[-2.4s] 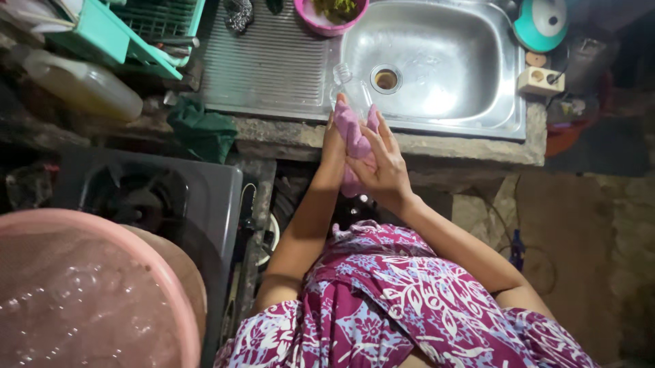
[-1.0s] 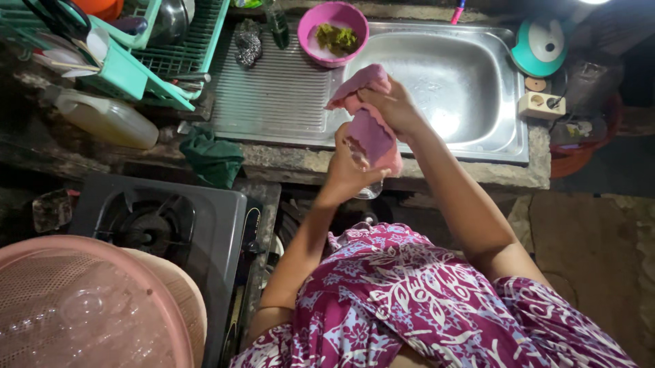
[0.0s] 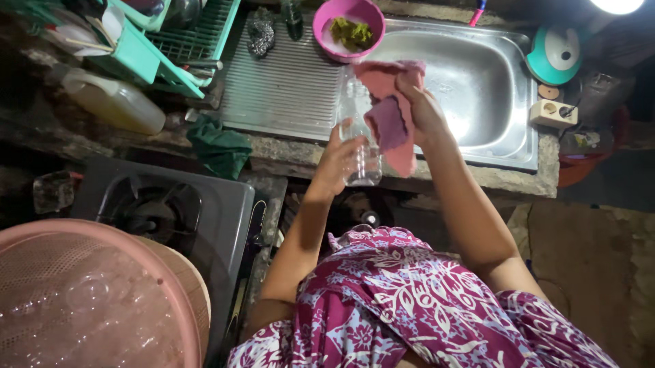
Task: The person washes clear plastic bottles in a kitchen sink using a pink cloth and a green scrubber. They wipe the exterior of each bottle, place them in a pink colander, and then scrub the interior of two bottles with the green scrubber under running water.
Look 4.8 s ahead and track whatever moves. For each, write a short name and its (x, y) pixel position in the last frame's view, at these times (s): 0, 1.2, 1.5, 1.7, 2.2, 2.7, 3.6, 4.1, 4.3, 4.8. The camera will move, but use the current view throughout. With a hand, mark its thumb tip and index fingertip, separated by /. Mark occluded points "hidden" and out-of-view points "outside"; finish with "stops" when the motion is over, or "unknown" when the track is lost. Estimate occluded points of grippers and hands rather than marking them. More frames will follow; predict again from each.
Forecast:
clear plastic bottle: (358, 131) (348, 128) (340, 109) (346, 110) (383, 161) (368, 145) (343, 114) (340, 116) (355, 127) (348, 131)
pink cloth: (391, 112) (360, 182) (363, 153) (371, 145) (390, 115) (386, 114) (359, 155) (367, 146) (378, 121) (390, 108)
left hand: (356, 140)/(349, 121) (321, 113)/(346, 120) (334, 109)/(332, 109) (350, 117)/(344, 104) (358, 138)/(382, 127) (394, 170)/(355, 118) (328, 114)/(340, 109) (345, 126)/(341, 116) (349, 131)/(343, 113) (334, 123)/(338, 110)
right hand: (402, 76)/(387, 76) (360, 174)/(352, 169) (360, 143)/(361, 111) (350, 120)/(367, 83) (378, 84)/(371, 76) (392, 69)/(379, 88) (349, 176)/(346, 148) (346, 106)/(347, 79) (368, 80)/(364, 89) (398, 75)/(400, 64)

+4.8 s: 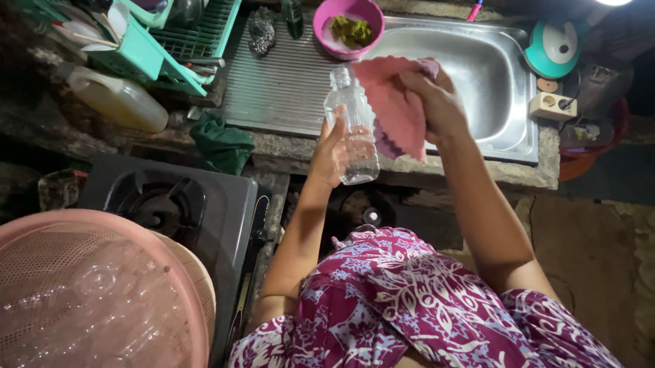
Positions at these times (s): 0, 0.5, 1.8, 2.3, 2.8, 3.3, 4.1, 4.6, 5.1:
clear plastic bottle: (351, 128) (347, 122) (360, 116) (351, 123) (347, 125) (343, 126) (374, 151) (365, 108) (377, 145)
pink cloth: (394, 104) (369, 147) (383, 160) (348, 151) (369, 151) (378, 165) (372, 69) (349, 127) (390, 110)
left hand: (337, 120)/(340, 106) (354, 126)/(342, 108) (357, 121)/(375, 119) (328, 107)/(372, 110) (322, 103)/(357, 116) (319, 107)/(338, 117) (360, 126)/(355, 111) (329, 163)/(332, 128) (384, 140)/(368, 117)
right hand: (402, 70)/(404, 59) (358, 123)/(360, 90) (382, 103)/(379, 83) (352, 174)/(341, 154) (377, 168)/(366, 147) (393, 168)/(381, 147) (427, 57)/(426, 54) (331, 173)/(328, 136) (384, 95)/(380, 87)

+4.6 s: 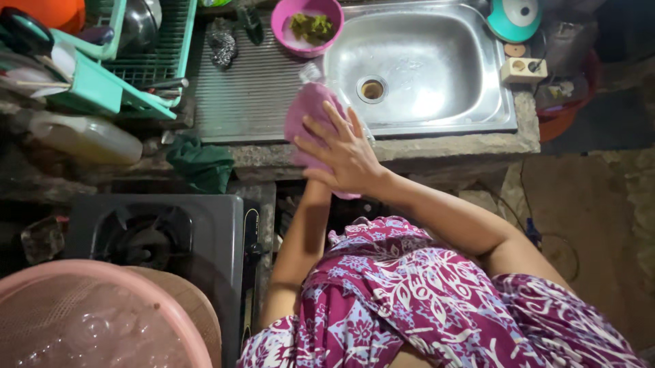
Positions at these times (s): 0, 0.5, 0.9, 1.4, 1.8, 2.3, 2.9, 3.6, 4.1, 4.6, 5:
clear plastic bottle: (333, 107) (351, 142) (337, 123) (356, 161) (354, 131) (364, 164) (336, 122) (321, 124) (331, 142) (353, 161) (339, 158)
pink cloth: (317, 128) (359, 107) (367, 119) (355, 121) (373, 138) (359, 124) (367, 75) (342, 145) (344, 152) (356, 148) (355, 147)
left hand: (305, 166)/(302, 130) (357, 136)/(339, 115) (351, 152)/(321, 109) (364, 155)/(357, 131) (373, 157)/(343, 123) (364, 158)/(379, 143) (317, 116)/(322, 105) (306, 125)/(305, 116) (311, 137)/(329, 129) (333, 143)/(332, 134) (318, 134)/(338, 135)
right hand: (306, 176)/(297, 139) (351, 92)/(347, 84) (350, 109)/(350, 96) (354, 97)/(346, 97) (359, 102)/(362, 114) (367, 92)/(357, 104) (385, 61)/(364, 60) (337, 116)/(339, 103) (323, 154)/(348, 110) (348, 124)/(354, 116) (352, 136)/(348, 119)

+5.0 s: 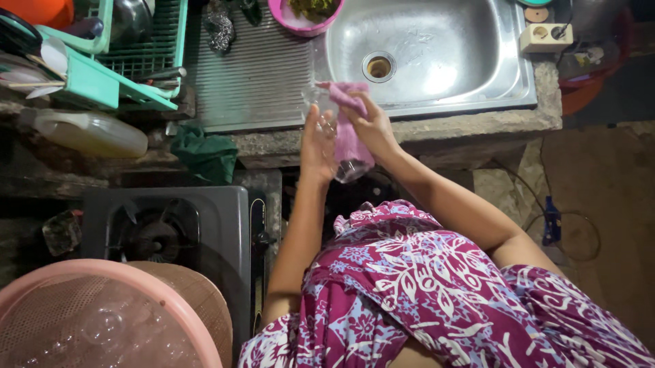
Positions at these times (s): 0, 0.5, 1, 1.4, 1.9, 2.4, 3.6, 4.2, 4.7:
clear plastic bottle: (336, 136) (326, 124) (322, 122) (320, 120) (319, 118) (315, 113) (325, 85) (328, 83) (319, 97)
pink cloth: (351, 123) (331, 125) (327, 120) (329, 117) (332, 115) (343, 122) (343, 123) (356, 101) (343, 103)
left hand: (312, 112)/(334, 112) (305, 98)/(333, 98) (298, 94)/(331, 91) (295, 93)/(332, 92) (295, 96)/(332, 99) (293, 94)/(315, 98) (280, 83)/(301, 81) (331, 88)/(336, 80) (310, 80)/(327, 78)
right hand: (347, 111)/(342, 94) (327, 166)/(330, 129) (336, 150)/(326, 123) (331, 151)/(329, 121) (333, 144)/(331, 116) (342, 139)/(333, 112) (327, 133)/(348, 84) (360, 90)/(360, 76) (354, 122)/(347, 97)

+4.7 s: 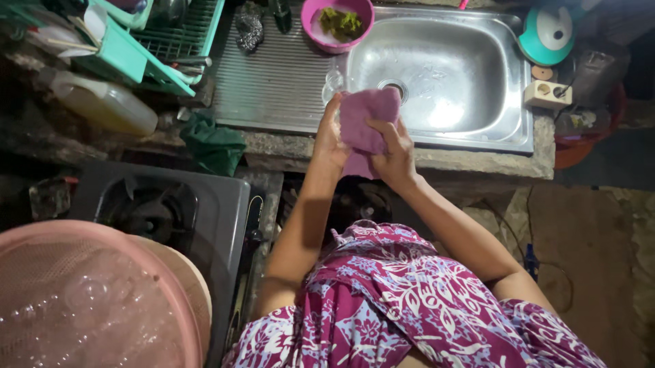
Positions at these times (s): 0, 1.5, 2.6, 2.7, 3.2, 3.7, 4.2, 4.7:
clear plastic bottle: (341, 114) outside outside outside outside outside outside outside
pink cloth: (366, 125) (28, 333) outside outside outside outside outside outside
left hand: (336, 98)/(351, 98) (66, 305)/(57, 281) outside outside outside outside outside outside
right hand: (374, 144)/(371, 120) (173, 246)/(142, 171) outside outside outside (42, 283)/outside (28, 301)/outside (11, 306)/outside

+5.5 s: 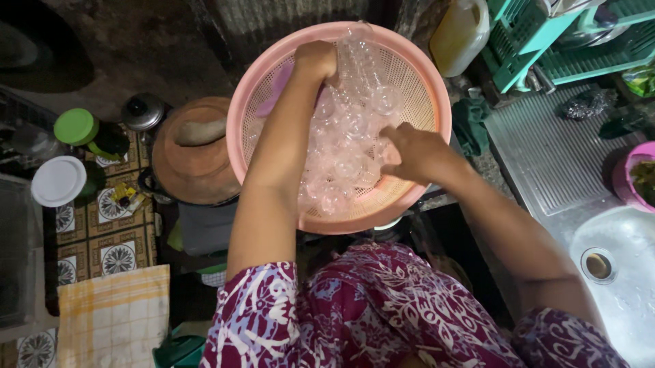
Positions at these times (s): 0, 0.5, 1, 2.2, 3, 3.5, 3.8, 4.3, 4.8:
pink cloth: (278, 90) (303, 94) (289, 110) (295, 180) (298, 180) (279, 234) (279, 228) (270, 224) (297, 232)
left hand: (333, 86)/(325, 70) (325, 70)/(314, 11) (312, 70)/(312, 54) (314, 165)/(313, 126) (328, 155)/(335, 103) (301, 195)/(294, 177) (287, 177)/(291, 163) (289, 183)/(281, 145) (334, 205)/(321, 159)
right hand: (386, 172)/(383, 134) (388, 135)/(405, 114) (381, 137)/(364, 108) (361, 155)/(350, 118) (368, 173)/(358, 144) (351, 215)/(339, 198) (340, 216)/(323, 196) (415, 162)/(400, 129) (411, 192)/(399, 146)

